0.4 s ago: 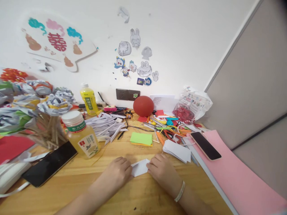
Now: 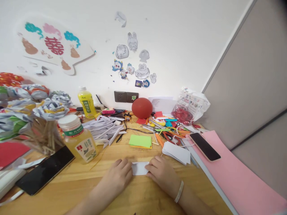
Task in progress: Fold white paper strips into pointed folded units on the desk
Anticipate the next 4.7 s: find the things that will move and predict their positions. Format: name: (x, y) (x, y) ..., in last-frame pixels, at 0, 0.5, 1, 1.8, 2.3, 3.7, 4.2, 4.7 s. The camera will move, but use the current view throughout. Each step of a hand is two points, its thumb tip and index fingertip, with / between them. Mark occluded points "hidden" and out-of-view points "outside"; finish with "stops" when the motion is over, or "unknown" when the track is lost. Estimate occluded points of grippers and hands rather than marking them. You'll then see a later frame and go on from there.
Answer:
left hand: (131, 172)/(129, 175) (133, 168)/(130, 175) (132, 165)/(132, 171) (130, 175)/(130, 177) (124, 180)/(132, 172) (133, 167)/(132, 173) (130, 165)/(131, 164) (129, 164)/(128, 164)
right hand: (146, 173)/(147, 171) (148, 169)/(148, 172) (147, 166)/(149, 169) (147, 169)/(148, 173) stops

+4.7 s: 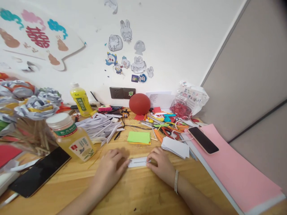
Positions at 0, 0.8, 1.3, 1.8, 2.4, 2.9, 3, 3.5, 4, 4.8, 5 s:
white paper strip: (138, 162) (141, 171) (143, 172) (145, 188) (144, 195) (146, 193) (146, 188) (140, 168) (141, 173) (140, 167) (140, 168)
left hand: (128, 160)/(127, 161) (137, 170)/(139, 174) (138, 167)/(136, 176) (140, 171)/(135, 181) (142, 171)/(139, 182) (141, 168)/(137, 180) (140, 167)/(137, 179) (133, 157)/(132, 160) (140, 166)/(137, 173) (136, 159)/(133, 167) (136, 162)/(133, 165)
right hand: (148, 164)/(148, 162) (142, 168)/(143, 172) (143, 168)/(141, 166) (141, 170)/(145, 175) (139, 175)/(143, 179) (141, 173)/(143, 178) (142, 172)/(143, 176) (144, 167)/(141, 165) (144, 166)/(139, 169) (145, 162)/(141, 164) (145, 163)/(140, 162)

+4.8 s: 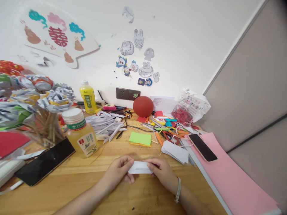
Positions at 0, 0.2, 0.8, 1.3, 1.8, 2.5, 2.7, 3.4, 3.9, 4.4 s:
left hand: (138, 159)/(134, 167) (138, 162)/(134, 165) (139, 166)/(136, 167) (140, 166)/(138, 167) (143, 171)/(139, 173) (142, 173)/(142, 173) (143, 181)/(142, 177) (141, 173)/(143, 174) (142, 173)/(135, 173) (139, 167)/(130, 174)
right hand: (146, 163)/(141, 165) (146, 164)/(141, 163) (146, 166)/(142, 165) (147, 171)/(142, 161) (146, 171)/(141, 170) (145, 169)/(141, 173) (144, 170)/(141, 171) (148, 171)/(141, 177) (148, 165)/(145, 161) (149, 164)/(146, 162)

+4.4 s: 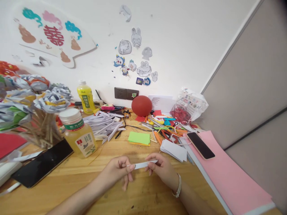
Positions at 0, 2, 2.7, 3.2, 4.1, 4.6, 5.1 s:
white paper strip: (142, 165) (136, 169) hidden hidden hidden hidden hidden
white paper strip: hidden hidden (164, 146) (166, 147) (135, 173) stops
left hand: (137, 166)/(129, 173) (125, 162)/(125, 168) (128, 145)/(130, 133) (122, 162)/(129, 147) (139, 195)/(142, 188) (139, 197)/(141, 183) (138, 195)/(140, 182)
right hand: (147, 163)/(145, 162) (146, 169)/(142, 170) (166, 151)/(163, 149) (175, 148)/(168, 148) (141, 174)/(137, 171) (142, 170)/(138, 171) (140, 168)/(138, 170)

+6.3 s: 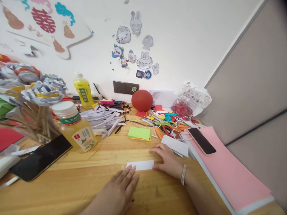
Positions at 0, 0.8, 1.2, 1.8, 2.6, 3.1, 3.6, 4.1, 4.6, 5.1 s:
white paper strip: (140, 165) (113, 167) (126, 163) (137, 166) (137, 164) stops
left hand: (129, 192)/(137, 178) (134, 171)/(139, 168) (133, 175)/(137, 174) (133, 178)/(131, 184) (134, 173)/(135, 177) (135, 170)/(134, 175) (135, 170)/(132, 173) stops
right hand: (151, 168)/(149, 152) (139, 170)/(138, 165) (146, 163)/(137, 168) (142, 173)/(144, 176) (139, 175)/(141, 172) (141, 171)/(142, 172) (139, 172)/(142, 170) (142, 183)/(136, 182) (144, 190)/(137, 191) (140, 172)/(142, 171)

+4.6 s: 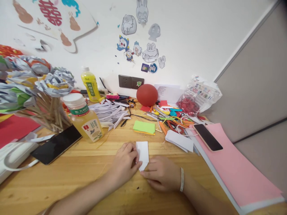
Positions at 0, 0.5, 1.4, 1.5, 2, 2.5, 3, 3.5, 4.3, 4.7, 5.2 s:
left hand: (140, 161)/(137, 163) (140, 161)/(137, 163) (141, 161)/(136, 163) (141, 161)/(136, 163) (140, 162)/(135, 163) (139, 162)/(135, 162) (130, 151)/(138, 144) (139, 167)/(145, 168) (136, 162)/(143, 161) (138, 164)/(134, 172) (137, 173)/(137, 170)
right hand: (148, 180)/(141, 180) (145, 164)/(146, 163) (145, 161)/(147, 164) (144, 167)/(144, 169) (148, 173)/(145, 171) (146, 176)/(142, 172) (148, 172)/(147, 173) (155, 153)/(157, 157) (148, 166)/(147, 168) (148, 163)/(148, 166) (146, 164)/(145, 167)

